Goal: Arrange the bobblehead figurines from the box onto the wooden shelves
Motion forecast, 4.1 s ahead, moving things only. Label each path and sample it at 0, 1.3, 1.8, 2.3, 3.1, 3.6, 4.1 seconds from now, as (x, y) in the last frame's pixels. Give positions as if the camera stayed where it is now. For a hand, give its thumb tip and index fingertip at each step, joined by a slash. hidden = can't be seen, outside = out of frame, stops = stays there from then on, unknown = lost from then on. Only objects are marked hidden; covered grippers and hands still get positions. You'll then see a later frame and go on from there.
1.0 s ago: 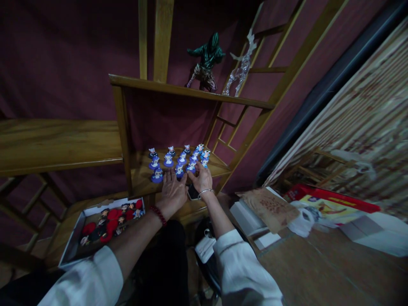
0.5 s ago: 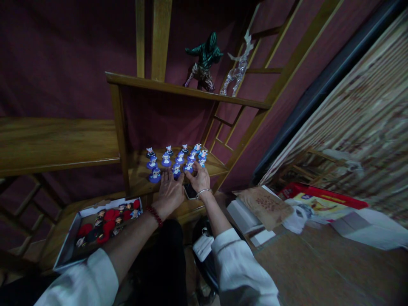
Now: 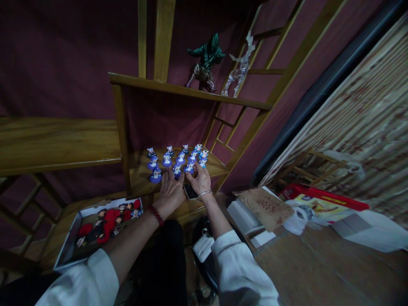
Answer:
left hand: (182, 188)/(183, 173) (182, 200)/(183, 185) (180, 201)/(183, 186) (179, 202)/(183, 187) (177, 202)/(179, 194) (176, 202)/(179, 197) (177, 202)/(178, 198)
right hand: (187, 172)/(192, 163) (188, 173)/(192, 162) (188, 173)/(192, 162) (194, 172)/(197, 163) (190, 173)/(194, 166) (198, 167)/(206, 160) (198, 167)/(204, 161)

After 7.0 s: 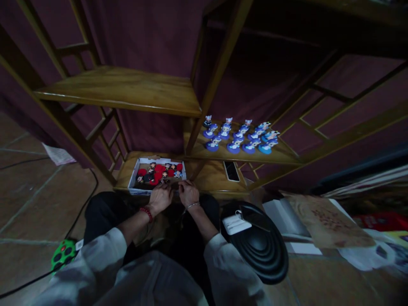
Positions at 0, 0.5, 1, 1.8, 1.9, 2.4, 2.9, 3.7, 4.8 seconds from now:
left hand: (173, 190)/(172, 190) (153, 186)/(155, 186) (154, 185)/(155, 186) (155, 180)/(154, 183) (154, 179)/(154, 182) (151, 179)/(153, 180) (153, 179)/(154, 182) (159, 175)/(163, 173) (154, 176)/(154, 178)
right hand: (181, 186)/(178, 185) (179, 182)/(176, 180) (171, 180)/(171, 174) (174, 176)/(173, 173) (174, 177)/(174, 172) (172, 179)/(173, 171) (168, 174)/(170, 168) (161, 171)/(162, 173) (163, 185)/(163, 181)

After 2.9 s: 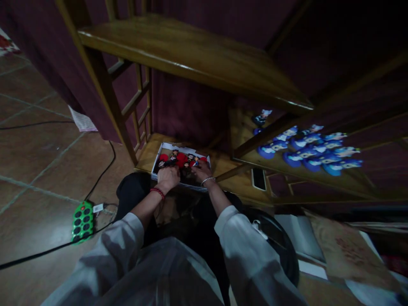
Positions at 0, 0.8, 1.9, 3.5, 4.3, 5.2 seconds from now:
left hand: (178, 171)/(177, 173) (185, 167)/(188, 165) (178, 167)/(177, 168) (182, 178)/(184, 176) (182, 180)/(185, 176) (192, 175)/(194, 173)
right hand: (192, 167)/(195, 161) (188, 163)/(187, 165) (185, 177)/(185, 172) (198, 168)/(199, 162) stops

